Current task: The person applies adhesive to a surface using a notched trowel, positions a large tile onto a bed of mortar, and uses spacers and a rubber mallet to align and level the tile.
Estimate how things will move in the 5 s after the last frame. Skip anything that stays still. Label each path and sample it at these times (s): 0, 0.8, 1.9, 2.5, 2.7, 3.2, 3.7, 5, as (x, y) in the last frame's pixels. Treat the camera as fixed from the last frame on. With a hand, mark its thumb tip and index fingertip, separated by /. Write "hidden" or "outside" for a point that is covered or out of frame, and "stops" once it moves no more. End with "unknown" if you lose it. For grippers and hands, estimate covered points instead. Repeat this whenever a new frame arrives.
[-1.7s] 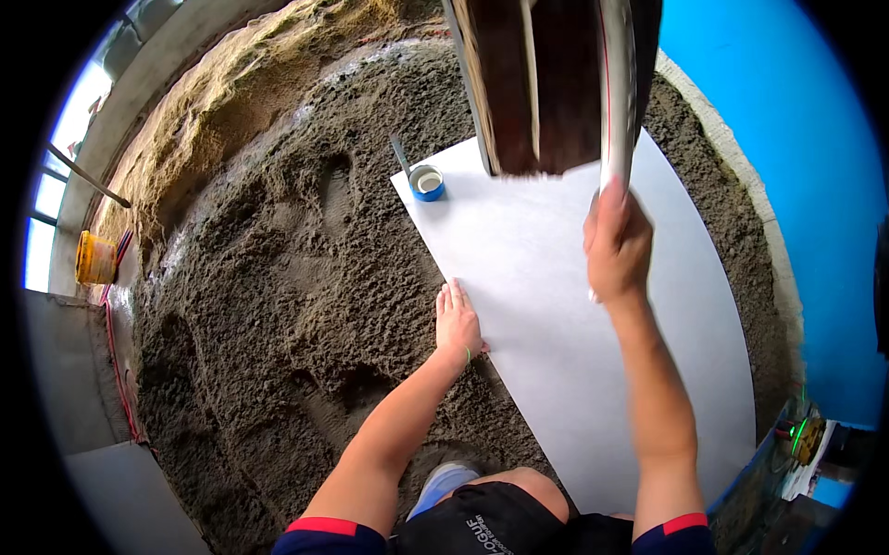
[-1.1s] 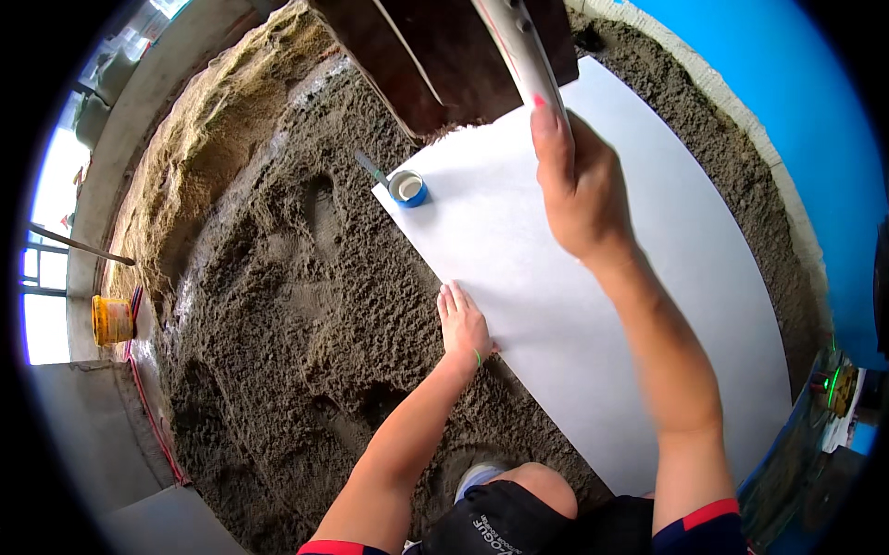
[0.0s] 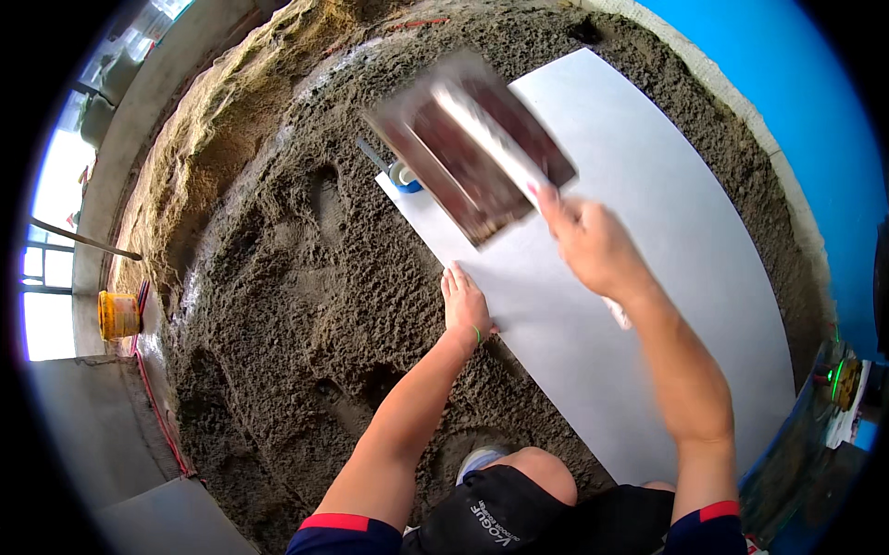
dark red tile beating paddle with white handle: (472, 146) (479, 122) (472, 153) (558, 218) (523, 164) (664, 293) (654, 407) (697, 426)
left hand: (493, 328)/(458, 270) (490, 326)/(455, 267) (493, 324)/(459, 267) (493, 323)/(459, 263) (486, 320)/(453, 260) (472, 303)/(443, 251) (457, 289)/(441, 243) (535, 362)/(548, 322)
right hand: (543, 191)/(562, 242) (608, 245)/(608, 271) (542, 199)/(557, 240) (609, 268)/(605, 304) (640, 336)/(648, 342) (685, 400)/(671, 412) (644, 438)/(626, 455) (672, 467)/(657, 468)

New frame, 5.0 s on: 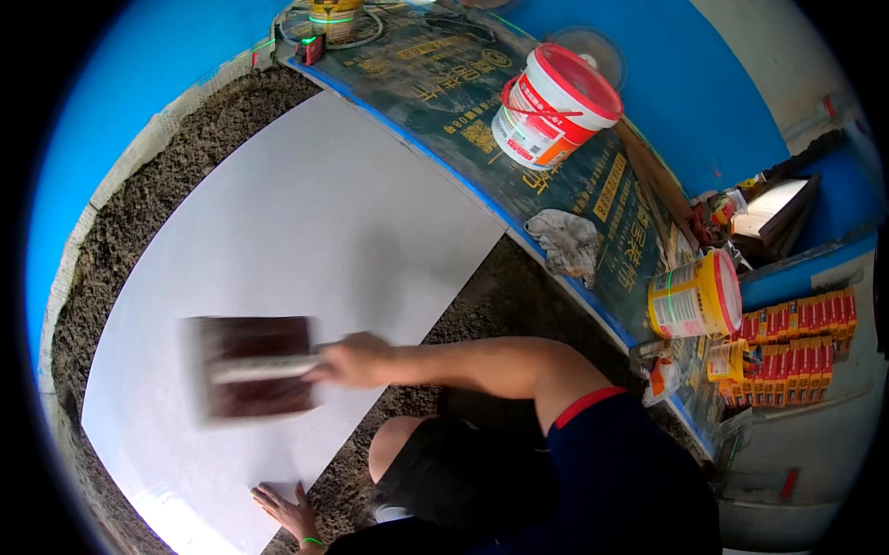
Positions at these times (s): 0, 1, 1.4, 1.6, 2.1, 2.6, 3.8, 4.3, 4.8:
dark red tile beating paddle with white handle: (253, 368) (149, 444) (101, 450) hidden (170, 496) (225, 482) hidden outside (196, 513)
left hand: (295, 488)/(258, 486) (233, 516)/(223, 534) (233, 519)/(226, 536) (234, 520)/(227, 537) (237, 523)/(229, 539) (239, 528)/(232, 546) (249, 530)/(243, 550) stops
right hand: (307, 381)/(332, 373) (174, 440)/(190, 424) (96, 423)/(120, 423) unknown

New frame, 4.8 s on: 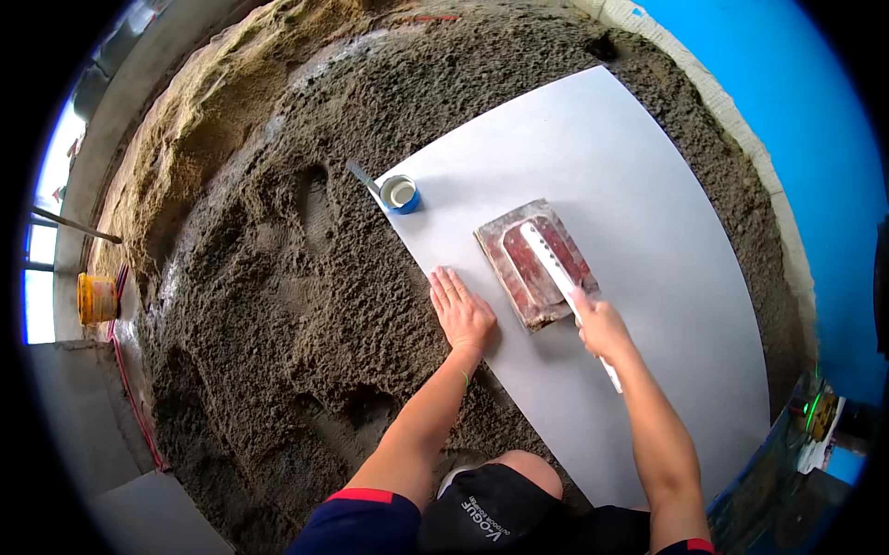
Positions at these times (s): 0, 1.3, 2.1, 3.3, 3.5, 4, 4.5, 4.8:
dark red tile beating paddle with white handle: (538, 264) (600, 377) (643, 426) (663, 476) (696, 494) (662, 470) (657, 434) (695, 351)
left hand: (476, 296)/(446, 271) (465, 284)/(440, 257) (475, 293)/(461, 268) (505, 303)/(503, 277) (503, 304)/(503, 279) (510, 293)/(500, 269) (501, 304)/(471, 281) (504, 326)/(481, 302)
right hand: (575, 291)/(580, 328) (617, 431)/(619, 434) (628, 478)/(625, 472) (655, 494)/(630, 503) (660, 534)/(641, 535) (646, 487)/(623, 490) (649, 454)/(628, 468) (657, 414)/(648, 396)

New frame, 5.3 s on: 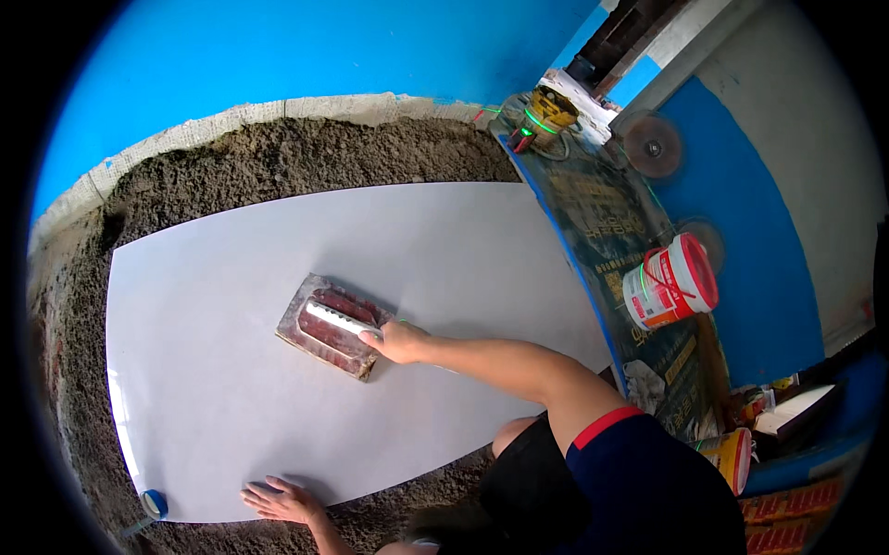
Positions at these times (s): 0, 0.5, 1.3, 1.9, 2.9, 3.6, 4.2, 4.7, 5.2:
dark red tile beating paddle with white handle: (335, 326) hidden (292, 379) (362, 406) (444, 354) (528, 380) (532, 387) (468, 331) (445, 334)
left hand: (266, 478)/(244, 486) (281, 478)/(256, 480) (279, 471)/(253, 475) (268, 474)/(244, 477) (237, 467)/(221, 469) (253, 463)/(233, 464) (252, 457)/(229, 456) (252, 451)/(226, 450) (291, 391)/(271, 383)
right hand: (359, 332)/(388, 340) (166, 552)/(181, 511) (325, 381)/(355, 389) (406, 406)/(430, 402) (502, 393)/(508, 405) (545, 401)/(546, 423) (546, 406)/(542, 421) (451, 363)/(460, 381) (560, 367)/(580, 360)

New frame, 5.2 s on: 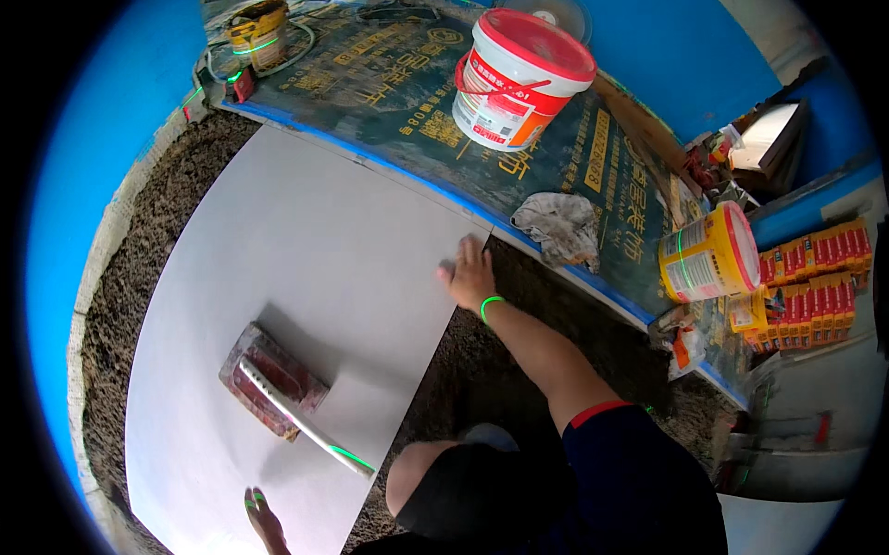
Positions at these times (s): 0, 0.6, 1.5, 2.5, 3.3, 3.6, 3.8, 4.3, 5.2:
dark red tile beating paddle with white handle: (274, 382) (274, 382) (274, 382) (274, 382) (181, 293) (193, 282) (235, 304) (232, 275) (232, 275)
left hand: (239, 495)/(231, 495) (257, 368)/(214, 384) (265, 149)/(241, 129) (273, 316)/(247, 295) (257, 371)/(247, 343) (224, 359)/(212, 336) (260, 373)/(243, 367) (251, 348)/(234, 350) (719, 275)/(723, 252)
right hand: (418, 267)/(441, 237) (357, 275)/(377, 237) (350, 224)/(389, 196) (349, 222)/(381, 196) (584, 396)/(581, 383) (594, 436)/(592, 439) (608, 456)/(603, 456) (671, 395)/(663, 399) (720, 308)/(718, 320)

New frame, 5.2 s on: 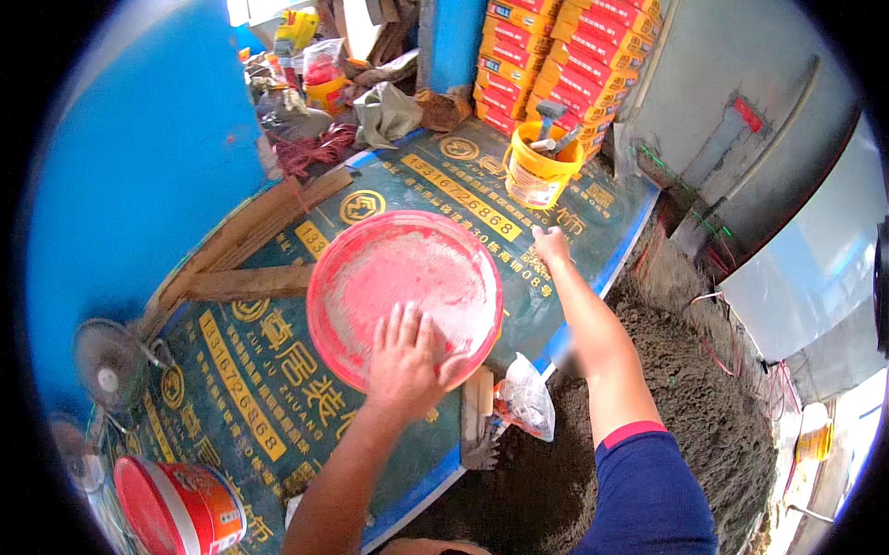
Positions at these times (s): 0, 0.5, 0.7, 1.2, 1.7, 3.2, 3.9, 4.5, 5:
small open yellow tool bucket: (540, 168) (527, 167) (555, 161) (549, 173) (522, 194) (547, 256) (540, 267) stops
tile suction cup tool with blue handle: (549, 122) (549, 122) (573, 120) (562, 128) (537, 162) (547, 237) (604, 206) (533, 535) (284, 340)
left hand: (459, 362)/(422, 316) (473, 381)/(422, 330) (481, 372)/(441, 314) (478, 374)/(446, 324) (469, 385)/(420, 335) (498, 359)/(451, 298) (487, 341)/(447, 307) (470, 336)/(440, 307) (447, 338)/(430, 309)
right hand: (534, 226)/(549, 229) (537, 190)/(550, 175) (569, 159)/(583, 151) (555, 172)/(563, 172) (529, 195)/(538, 189) (546, 239)/(546, 236) (660, 177)/(655, 163) (562, 510)/(568, 514) (320, 385)/(335, 380)

